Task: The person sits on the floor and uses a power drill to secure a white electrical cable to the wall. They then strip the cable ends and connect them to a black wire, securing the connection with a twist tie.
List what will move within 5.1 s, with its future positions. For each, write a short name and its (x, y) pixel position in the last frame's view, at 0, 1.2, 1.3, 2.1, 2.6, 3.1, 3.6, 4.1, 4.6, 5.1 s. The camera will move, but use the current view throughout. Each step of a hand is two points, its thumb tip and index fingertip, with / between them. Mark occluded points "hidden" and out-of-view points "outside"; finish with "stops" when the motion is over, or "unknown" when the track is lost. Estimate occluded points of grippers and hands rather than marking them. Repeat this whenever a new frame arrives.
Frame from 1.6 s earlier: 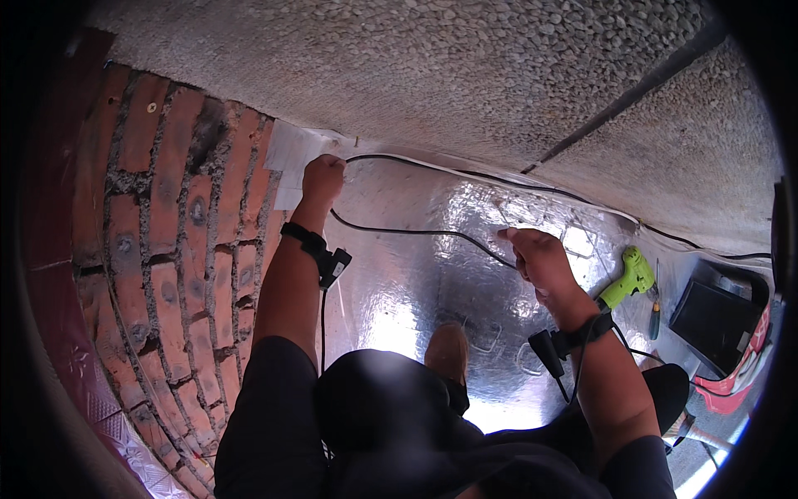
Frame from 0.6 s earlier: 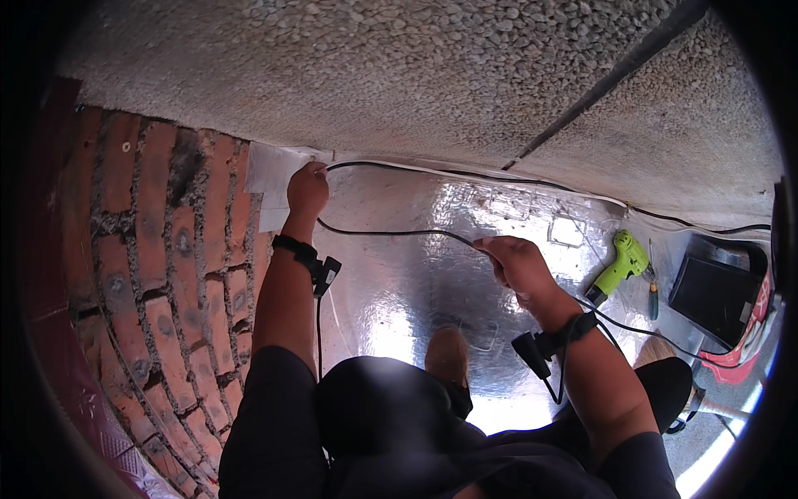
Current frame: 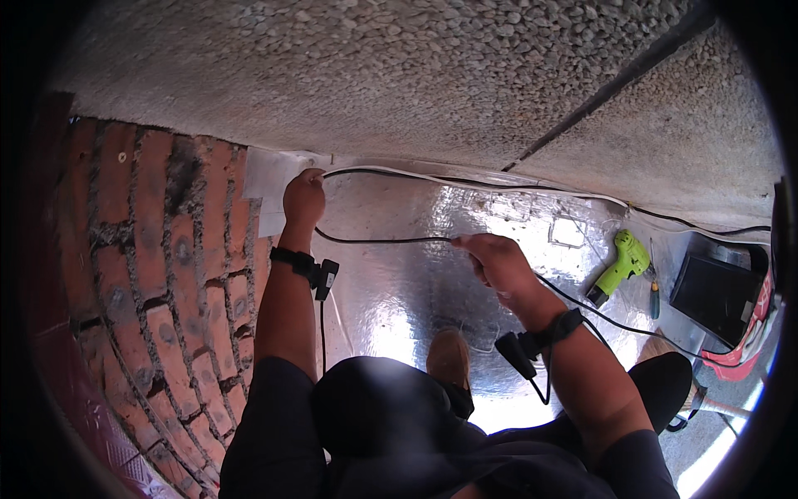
black and white cable bundle: (357, 168) (367, 223) (370, 221) (379, 229) (374, 222) (376, 207) (377, 219) stops
thin twist tie: (454, 237) (319, 242) (321, 242) (339, 263) (344, 264) (346, 254) (351, 255) (350, 252) (350, 259) (355, 257)
left hand: (316, 176)/(319, 172) (321, 271)/(321, 261) (322, 271)/(323, 261) (320, 247)/(328, 249) (333, 261)/(332, 254) (345, 263)/(333, 248) (341, 262)/(338, 252) (341, 262)/(338, 253) (340, 267)/(336, 259) (341, 267)/(338, 251)
right hand: (463, 243)/(454, 247) (331, 245)/(340, 266) (334, 245)/(343, 266) (345, 263)/(342, 278) (343, 254)/(351, 274) (347, 243)/(349, 263) (357, 251)/(353, 256) (350, 243)/(349, 256) (343, 252)/(344, 260) (351, 255)/(359, 262)

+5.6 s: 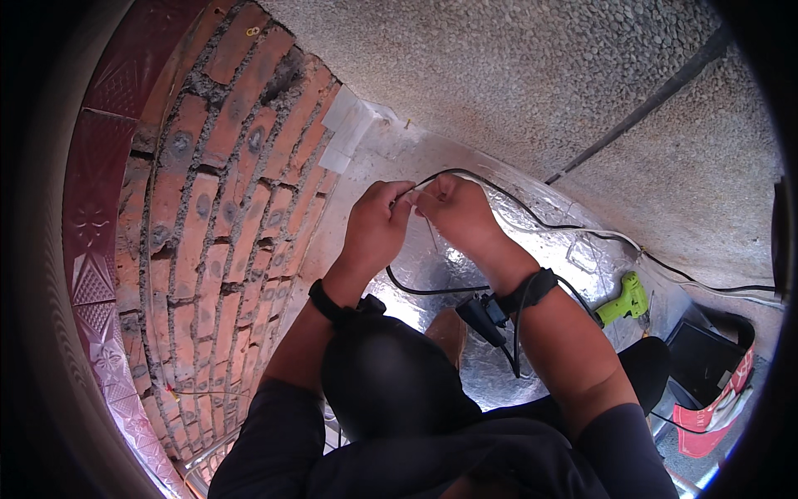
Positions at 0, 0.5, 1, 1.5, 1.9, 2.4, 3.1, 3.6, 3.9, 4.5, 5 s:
black and white cable bundle: (449, 171) (448, 178) (450, 181) (456, 185) (455, 179) (454, 186) (457, 187) (463, 184) (464, 185) (461, 193) (468, 193)
thin twist tie: (418, 196) (417, 201) (419, 201) (426, 202) (426, 200) (430, 203) (435, 204) (437, 205) (438, 204) (432, 207) (438, 202)
left hand: (406, 199)/(409, 187) (406, 197)/(408, 190) (408, 198)/(411, 190) (417, 203)/(419, 201) (416, 198)/(419, 198) (422, 202)/(422, 201) (425, 206)/(428, 196) (428, 207)/(430, 198) (430, 206)/(434, 202) (422, 205)/(424, 199) (431, 205)/(435, 201)
right hand: (417, 198)/(427, 205) (417, 201)/(423, 206) (428, 203)/(424, 204) (433, 202)/(429, 202) (436, 204)/(435, 199) (443, 212)/(443, 207) (442, 206)/(439, 212) (443, 203)/(441, 210) (448, 208)/(444, 208) (436, 220)/(428, 223) (447, 196)/(432, 209)

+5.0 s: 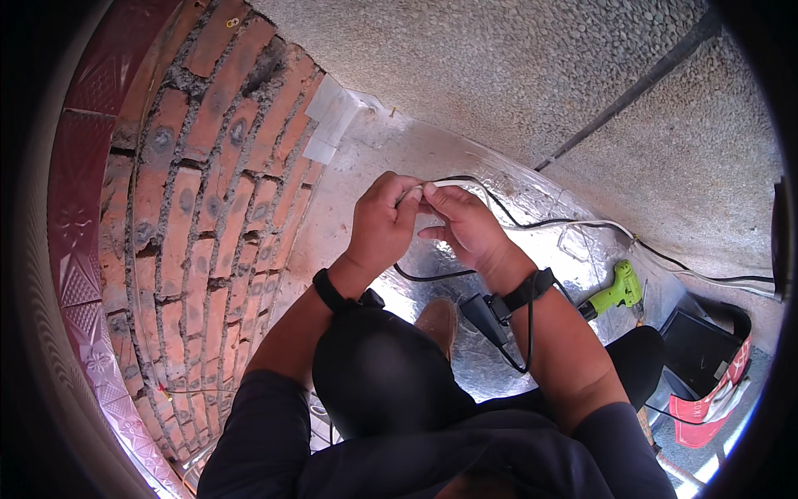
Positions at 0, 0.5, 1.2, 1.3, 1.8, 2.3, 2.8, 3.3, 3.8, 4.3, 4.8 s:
thin twist tie: (421, 190) (426, 200) (433, 204) (434, 204) (433, 205) (430, 197) (429, 196) (442, 202) (436, 210) (444, 201) (442, 199)
left hand: (415, 193)/(418, 189) (417, 199)/(424, 189) (424, 205)/(424, 196) (426, 204)/(424, 196) (427, 204)/(422, 202) (418, 190)/(424, 204) (423, 190)/(431, 203) (436, 204)/(431, 205) (431, 203)/(427, 203) (432, 198)/(429, 204) (432, 196)/(432, 205)
right hand: (431, 184)/(416, 197) (431, 195)/(424, 213) (441, 209)/(434, 215) (442, 209)/(434, 213) (443, 209)/(436, 208) (438, 201)/(439, 195) (439, 198)/(439, 198) (451, 204)/(447, 215) (449, 217)/(451, 217) (446, 211)/(453, 199) (443, 207)/(447, 202)

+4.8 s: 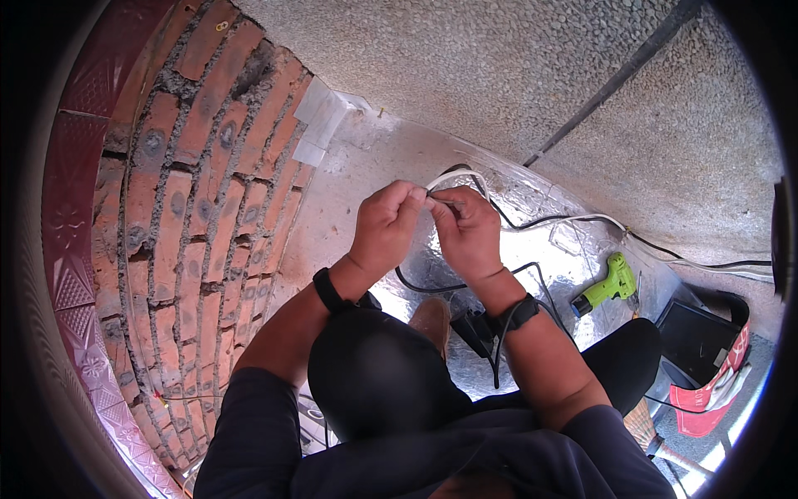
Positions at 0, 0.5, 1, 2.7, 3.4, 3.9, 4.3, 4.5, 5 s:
black and white cable bundle: (453, 171) (451, 169) (402, 149) (389, 146) (402, 137) (398, 133) (400, 124) stops
thin twist tie: (430, 196) (429, 191) (374, 158) (367, 149) (374, 147) (375, 130) (374, 118) stops
left hand: (420, 193)/(421, 202) (418, 193)/(417, 192) (372, 161)/(371, 164) (359, 153)/(353, 149) (359, 158)/(356, 156) (361, 130)/(360, 130) (362, 115)/(360, 114) stops
right hand: (431, 203)/(435, 198) (432, 194)/(430, 200) (468, 214)/(472, 206) (397, 152)/(391, 142) (430, 146)/(431, 144) (480, 194)/(477, 170) (508, 220)/(506, 193) (504, 225)/(502, 200) (427, 198)/(429, 172)

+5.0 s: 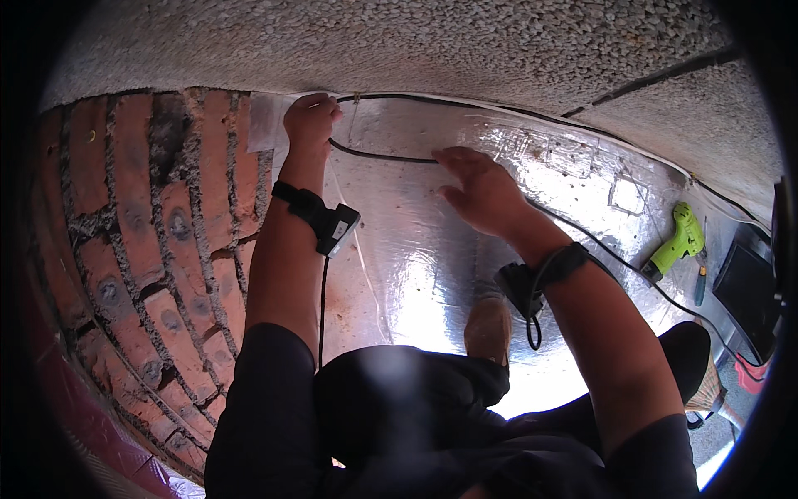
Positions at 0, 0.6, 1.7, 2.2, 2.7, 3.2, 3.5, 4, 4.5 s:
black and white cable bundle: (389, 96) (386, 94) (361, 163) (377, 136) (386, 148) (398, 135) (403, 128) (401, 109) (402, 100)
thin twist tie: (357, 99) (357, 98) (371, 167) (387, 162) (401, 157) (370, 142) hidden hidden hidden
left hand: (334, 98)/(334, 97) (331, 100)/(331, 101) (330, 175)/(330, 170) (380, 154)/(394, 149) (392, 158)/(395, 158) (361, 150)/(363, 149) (367, 134)/(365, 133) (356, 117)/(355, 115) (345, 105)/(348, 102)
right hand: (449, 190)/(442, 155) (420, 182)/(419, 151) (373, 184)/(369, 158) (394, 145)/(401, 132) (405, 149)/(413, 157) (440, 156)/(434, 137) (476, 181)/(472, 149) (524, 212)/(527, 170) (538, 226)/(542, 186)

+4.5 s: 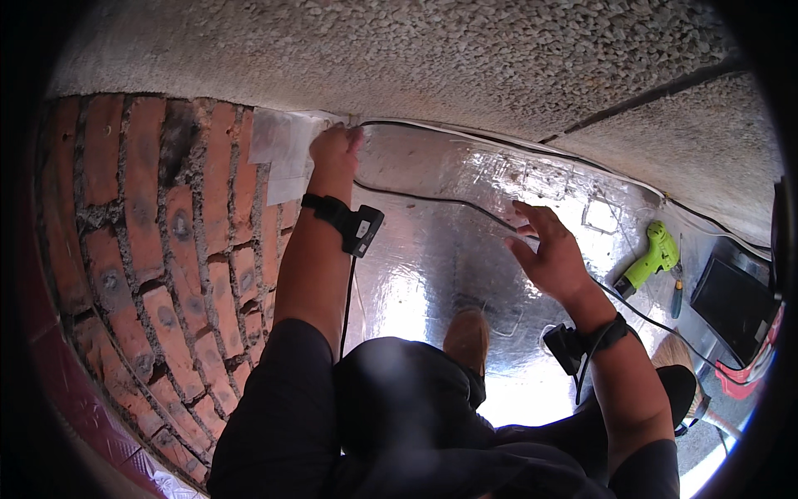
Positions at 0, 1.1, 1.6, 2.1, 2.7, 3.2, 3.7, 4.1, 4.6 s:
black and white cable bundle: (393, 121) (383, 118) (390, 126) (385, 153) (386, 132) (389, 150) (384, 189) (429, 263) (473, 337)
thin twist tie: hidden (350, 121) (353, 137) (346, 162) (350, 146) (349, 178) (343, 233) (393, 291) (429, 367)
left hand: (339, 123)/(342, 120) (335, 121)/(340, 121) (334, 132)/(338, 132) (330, 155)/(335, 154) (333, 157)/(338, 144) (335, 184)/(337, 175) (331, 247)/(328, 228) (383, 316)/(379, 288) (422, 393)/(417, 365)
right hand: (513, 242)/(517, 205) (532, 207)/(533, 177) (503, 198)/(505, 159) (438, 177)/(437, 157) (430, 148)/(426, 141) (442, 165)/(440, 152) (469, 189)/(441, 189) (484, 269)/(447, 233) (586, 262)/(554, 230)

